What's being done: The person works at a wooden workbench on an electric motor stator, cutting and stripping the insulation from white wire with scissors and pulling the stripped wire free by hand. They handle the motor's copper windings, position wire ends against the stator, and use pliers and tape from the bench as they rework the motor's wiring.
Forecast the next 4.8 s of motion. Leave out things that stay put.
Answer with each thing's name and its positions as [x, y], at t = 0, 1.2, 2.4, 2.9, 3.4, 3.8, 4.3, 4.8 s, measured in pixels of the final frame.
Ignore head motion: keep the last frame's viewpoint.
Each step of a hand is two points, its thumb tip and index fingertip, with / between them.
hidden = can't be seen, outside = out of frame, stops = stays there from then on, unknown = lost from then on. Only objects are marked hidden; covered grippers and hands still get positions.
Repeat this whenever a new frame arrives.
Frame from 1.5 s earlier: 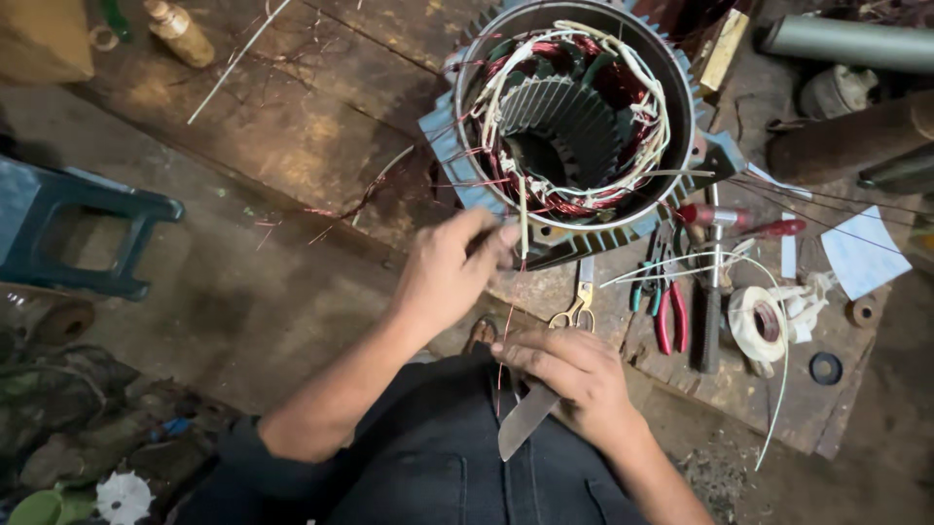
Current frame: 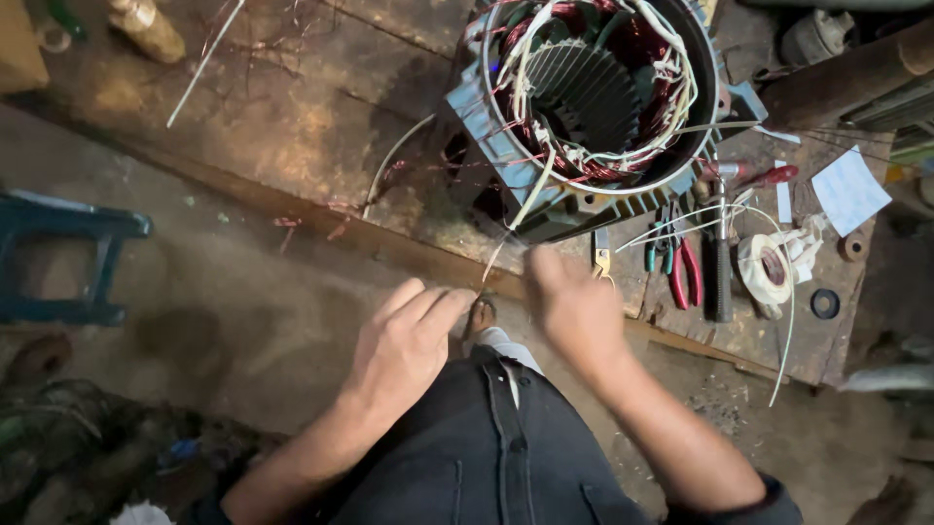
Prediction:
flat steel knife blade: [517, 241] [495, 268] [511, 275] [507, 281] [557, 189] [510, 283] stops
left hand: [442, 315]/[464, 295] [499, 322]/[493, 317] [500, 346]/[493, 306] [498, 337]/[493, 321] [497, 304]/[497, 285] [485, 324]/[487, 286] [488, 327]/[486, 292] [492, 316]/[484, 288]
right hand: [516, 289]/[527, 284] [535, 270]/[546, 257] [538, 280]/[547, 269] [543, 282]/[556, 271] [576, 258]/[564, 212] [541, 281]/[512, 242] [545, 283]/[513, 249] [543, 295]/[514, 258]

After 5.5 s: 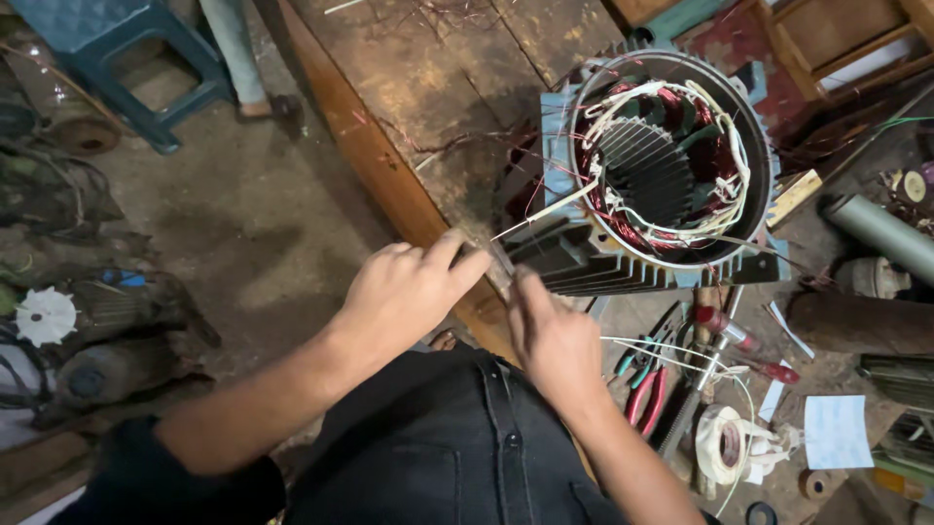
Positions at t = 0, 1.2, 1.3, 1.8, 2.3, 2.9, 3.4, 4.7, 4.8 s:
flat steel knife blade: [502, 265] [492, 265] [538, 231] [531, 247] [584, 255] [484, 272] [567, 241] [577, 233] [487, 258]
left hand: [448, 278]/[473, 251] [457, 279]/[476, 264] [453, 281]/[477, 262] [447, 320]/[471, 272] [463, 262]/[480, 257] [446, 310]/[469, 269] [490, 302]/[495, 267] [476, 316]/[489, 266] [454, 320]/[481, 270]
right hand: [523, 287]/[531, 263] [517, 284]/[529, 278] [520, 278]/[535, 279] [515, 284]/[524, 278] [556, 269]/[572, 276] [505, 283]/[518, 276] [554, 270]/[567, 282] [545, 273]/[557, 273] [520, 281]/[534, 278]

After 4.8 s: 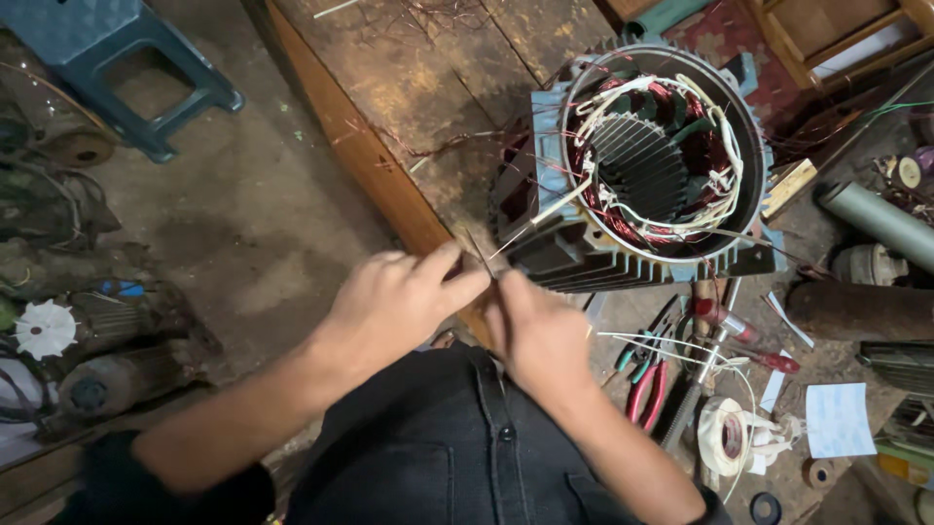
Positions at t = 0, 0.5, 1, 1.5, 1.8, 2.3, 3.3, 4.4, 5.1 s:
flat steel knife blade: [483, 258] [485, 272] [467, 282] [574, 283] [508, 314] [490, 270] [549, 239] [563, 233] [469, 276]
left hand: [451, 321]/[476, 270] [451, 335]/[470, 272] [451, 278]/[452, 275] [510, 266]/[498, 255] [538, 174]/[523, 181] [448, 267]/[459, 265] [444, 267]/[463, 246] [459, 247]/[464, 241] [423, 259]/[451, 241]
right hand: [517, 280]/[530, 276] [500, 286]/[511, 282] [486, 305]/[494, 297] [557, 285]/[565, 267] [500, 322]/[498, 308] [509, 272]/[522, 264] [512, 277]/[523, 280] [535, 263]/[545, 264] [488, 276]/[499, 266]

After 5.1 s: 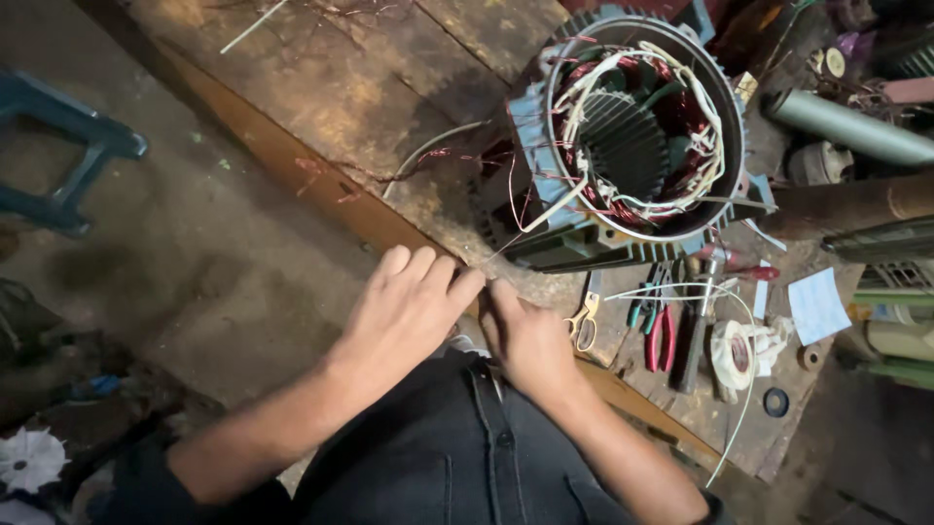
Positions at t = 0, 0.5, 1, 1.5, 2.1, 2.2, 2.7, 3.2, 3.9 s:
flat steel knife blade: [486, 296] [571, 234] [525, 233] [528, 251] [524, 232] [487, 284] [587, 215] [526, 230] [513, 260]
left hand: [446, 303]/[467, 276] [460, 301]/[473, 276] [453, 317]/[466, 288] [472, 303]/[478, 285] [473, 337]/[484, 299] [475, 342]/[482, 303] [496, 326]/[504, 296] [472, 361]/[487, 310] [469, 342]/[482, 307]
right hand: [504, 291]/[512, 278] [544, 281]/[551, 273] [503, 282]/[515, 270] [523, 283]/[533, 275] [511, 285]/[521, 275] [506, 292]/[513, 278] [561, 273]/[566, 272] [516, 283]/[521, 272] [510, 287]/[523, 280]

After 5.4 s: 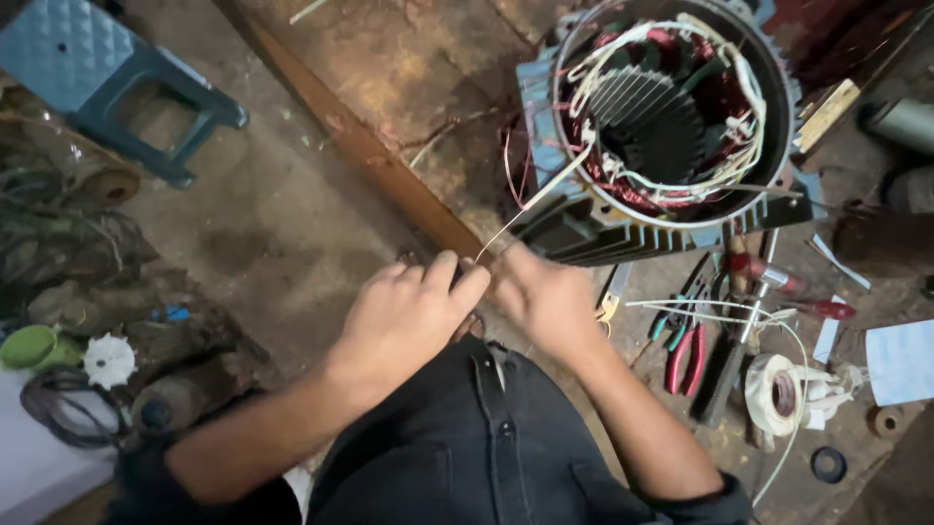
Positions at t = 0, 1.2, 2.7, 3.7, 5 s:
flat steel knife blade: hidden [554, 234] [525, 212] [494, 251] [511, 238]
copper lead wire with white sleeve: [525, 207] [544, 213] [523, 202] stops
left hand: [460, 308]/[470, 271] [502, 238]/[496, 231] [444, 308]/[458, 270] [441, 313]/[468, 251] [441, 310]/[473, 244]
right hand: [501, 259]/[520, 258] [521, 238]/[513, 225] [517, 257]/[533, 254] [509, 252]/[524, 250] [521, 258]/[530, 250]

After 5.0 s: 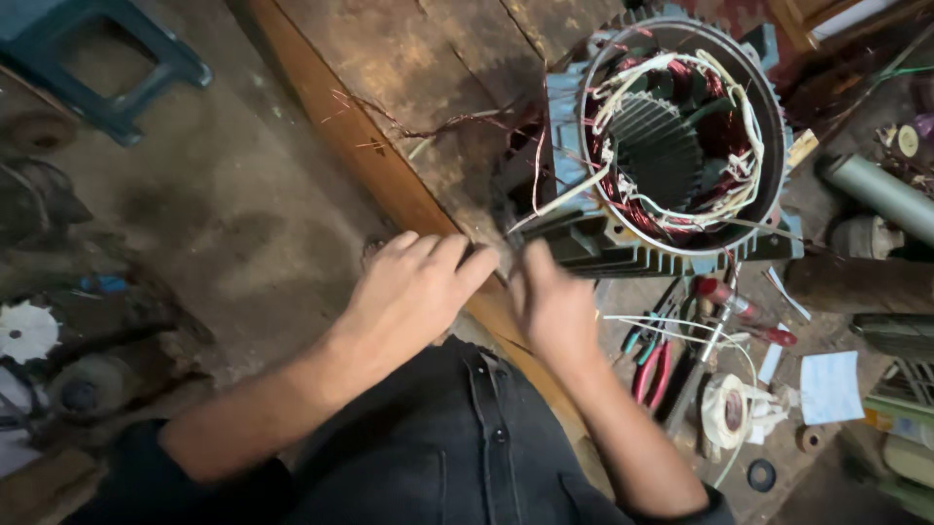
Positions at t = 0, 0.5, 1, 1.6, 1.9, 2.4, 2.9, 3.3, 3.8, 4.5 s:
flat steel knife blade: [512, 245] [563, 233] [500, 254] [530, 246] hidden hidden hidden [529, 218] [612, 192] [493, 279]
copper lead wire with white sleeve: [537, 213] [548, 210] [537, 213] [544, 221] [538, 212] [537, 213] [545, 209] [533, 202] [555, 199] [540, 216]
left hand: [440, 313]/[483, 249] [477, 281]/[474, 258] [436, 318]/[477, 260] [477, 285]/[485, 262] [445, 292]/[473, 264] [449, 311]/[471, 271] [464, 280]/[474, 249] [443, 287]/[465, 260] [479, 299]/[491, 261] [463, 295]/[469, 256]
right hand: [520, 265]/[530, 259] [549, 263]/[558, 252] [513, 262]/[527, 258] [527, 276]/[537, 270] [521, 266]/[532, 260] [507, 262]/[520, 260] [525, 272]/[540, 260] [509, 271]/[521, 259] [578, 257]/[586, 249] [505, 287]/[512, 274]

